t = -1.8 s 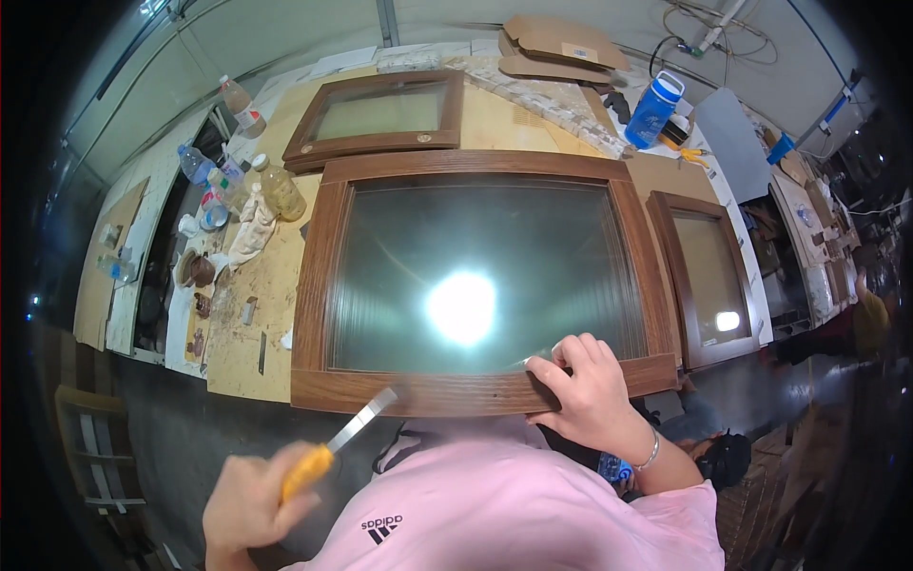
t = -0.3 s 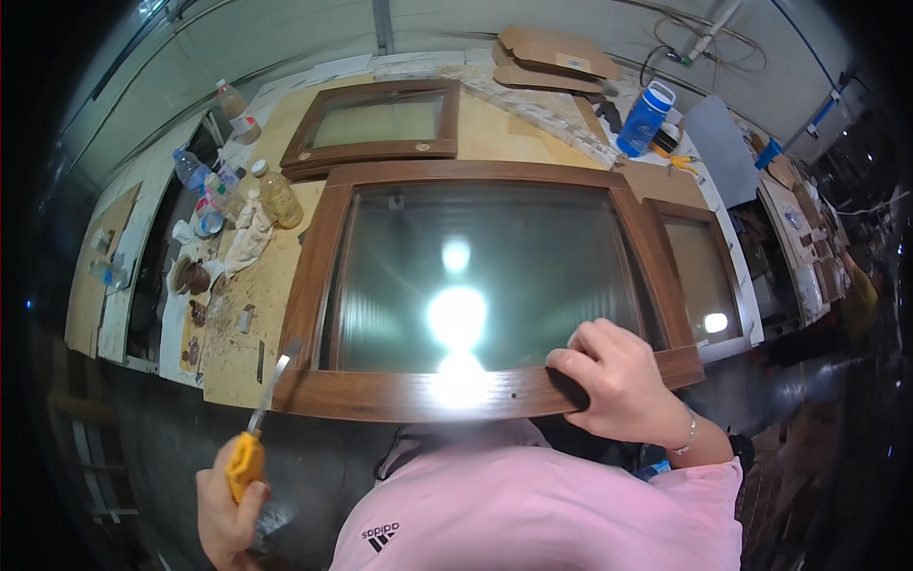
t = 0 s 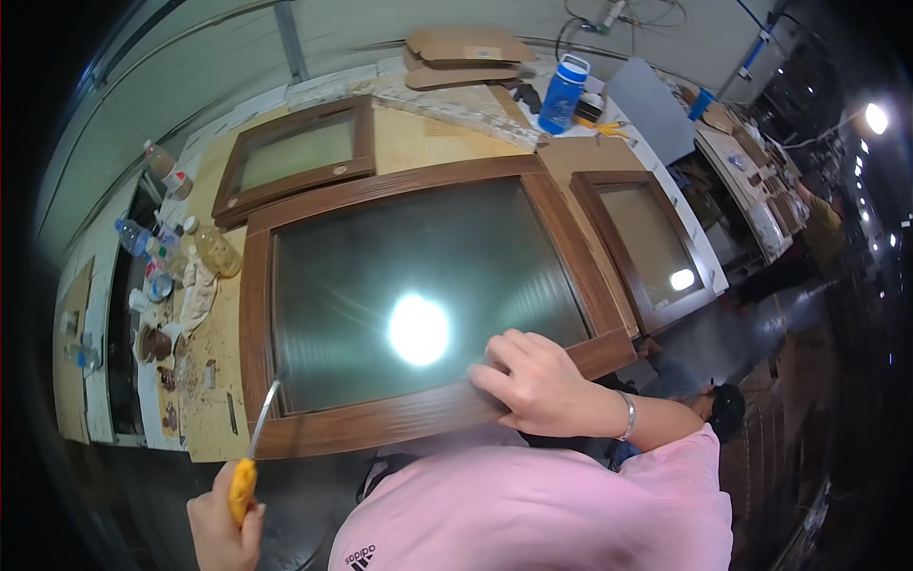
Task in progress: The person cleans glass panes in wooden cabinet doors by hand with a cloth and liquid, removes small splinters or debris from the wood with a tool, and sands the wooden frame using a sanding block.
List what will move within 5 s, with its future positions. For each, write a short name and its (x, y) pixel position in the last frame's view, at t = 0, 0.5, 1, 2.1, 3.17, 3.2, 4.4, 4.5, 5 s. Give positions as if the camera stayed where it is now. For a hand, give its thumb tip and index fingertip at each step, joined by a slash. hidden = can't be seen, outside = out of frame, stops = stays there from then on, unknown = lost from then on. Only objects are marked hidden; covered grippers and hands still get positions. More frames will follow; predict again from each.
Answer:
yellow air blow gun: (244, 481) (215, 405) (189, 354) hidden hidden hidden hidden hidden hidden
large wooden cabinet door with glass pane: (421, 293) (435, 291) (430, 291) (413, 298) (353, 324) (355, 325) (329, 336) stops
left hand: (263, 518)/(245, 472) (226, 433)/(215, 384) (204, 357)/(185, 346) (247, 314)/(238, 280) (244, 333)/(229, 297) (244, 333)/(229, 298) (235, 339)/(216, 304) stops
right hand: (506, 411)/(482, 380) (490, 408)/(481, 389) (461, 432)/(467, 385) (626, 266)/(632, 258) (518, 185)/(519, 173) (519, 186)/(519, 174) (518, 165)/(514, 160) stops

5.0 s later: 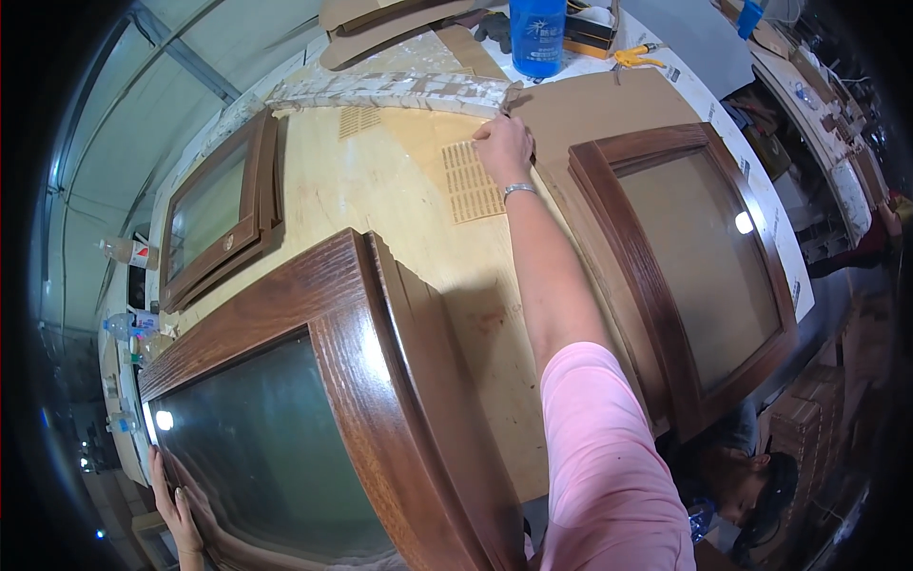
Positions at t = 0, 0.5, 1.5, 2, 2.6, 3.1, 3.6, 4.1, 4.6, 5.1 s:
large wooden cabinet door with glass pane: (271, 445) (271, 444) (284, 439) (314, 442) (247, 487) (231, 519) (259, 523) (263, 523) (256, 523) (250, 534)
short clear plastic strip: hidden (501, 120) (511, 135) (323, 149) (168, 408) (151, 399) (472, 495) (459, 520) outside outside
left hand: (176, 487)/(156, 453) (176, 486)/(155, 453) (179, 484)/(159, 451) (188, 485)/(166, 450) (205, 489)/(172, 447) (195, 492)/(177, 458) (179, 477)/(156, 442) (190, 477)/(167, 444) (167, 448)/(159, 415) (162, 458)/(161, 431)
right hand: (484, 139)/(477, 140) (483, 136)/(486, 135) (524, 128)/(525, 125) (321, 152)/(331, 121) (172, 413)/(165, 403) (149, 412)/(143, 378) (495, 536)/(519, 479) (504, 570)/(507, 515) outside outside

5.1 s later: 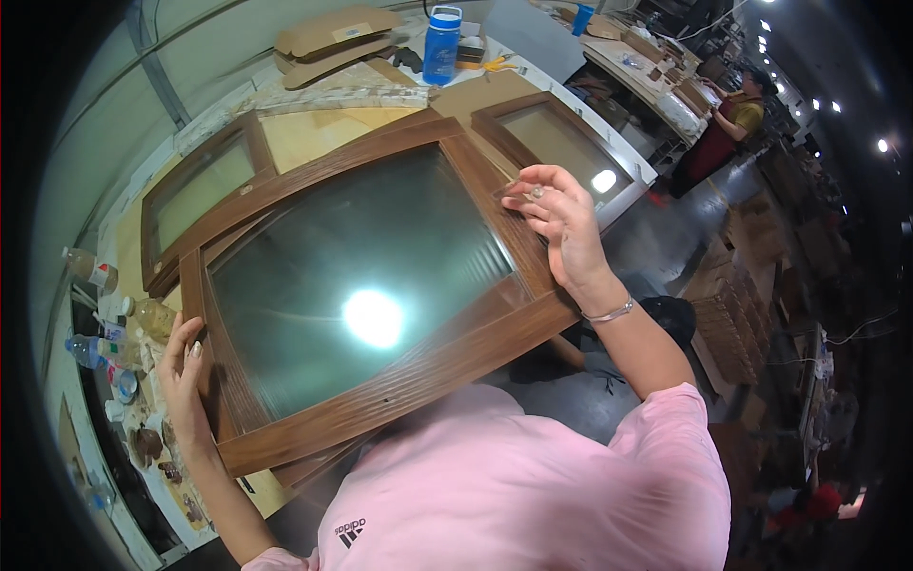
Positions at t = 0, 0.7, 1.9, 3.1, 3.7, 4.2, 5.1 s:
large wooden cabinet door with glass pane: (365, 281) (357, 281) (324, 298) (326, 294) (330, 293) (346, 281) (348, 282)
short clear plastic strip: (511, 190) (485, 142) (221, 318) (224, 312) (227, 302) hidden hidden
left hand: (196, 349)/(196, 322) (231, 405)/(228, 379) (255, 392)/(241, 379) (255, 392)/(244, 379) (258, 392)/(247, 380) (248, 395)/(239, 382) (243, 393)/(237, 381)
right hand: (538, 188)/(525, 175) (503, 127)/(496, 124) (217, 312)/(212, 298) (225, 309)/(214, 292) (227, 300)/(213, 276) (223, 299)/(222, 296) (234, 306)/(227, 300)

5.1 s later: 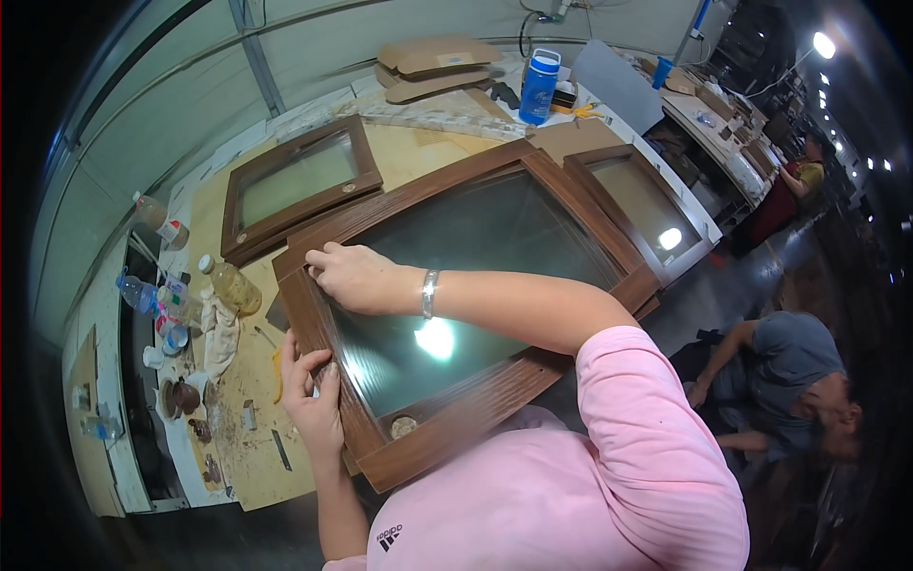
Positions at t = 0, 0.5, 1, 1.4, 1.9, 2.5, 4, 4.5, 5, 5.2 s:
right hand: (338, 288)/(330, 281) (338, 281)/(327, 272) (328, 265)/(323, 261) stops

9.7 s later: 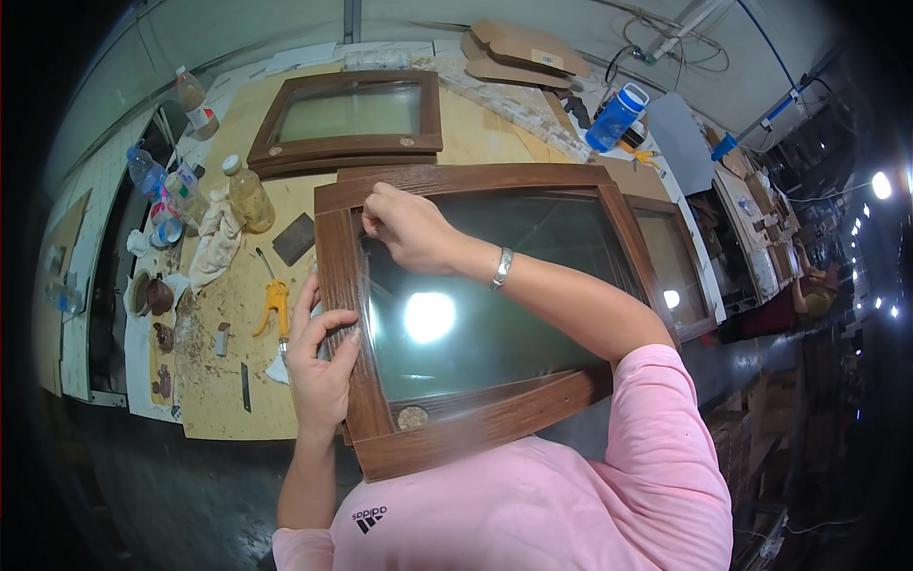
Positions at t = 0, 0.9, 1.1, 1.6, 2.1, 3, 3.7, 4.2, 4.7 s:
large wooden cabinet door with glass pane: (496, 294) (492, 294) (492, 294) (492, 295) (525, 298) (702, 276) (648, 208) (633, 211) (705, 210)
short clear plastic strip: (364, 254) (369, 257) (375, 256) (510, 244) (664, 264) (749, 271) (707, 276) (714, 269) (730, 247)
left hand: (354, 335)/(352, 320) (353, 333)/(353, 319) (354, 333)/(353, 320) (383, 455)/(384, 421) (470, 426)/(501, 381) (396, 363)/(439, 302) outside outside (374, 62)/outside
right hand: (378, 228)/(378, 226) (382, 247)/(389, 242) (390, 247)/(395, 243) (528, 230)/(534, 232) (693, 253)/(686, 252) (759, 262)/(751, 260) (722, 267)/(716, 268) (724, 265)/(720, 262) (738, 246)/(736, 248)

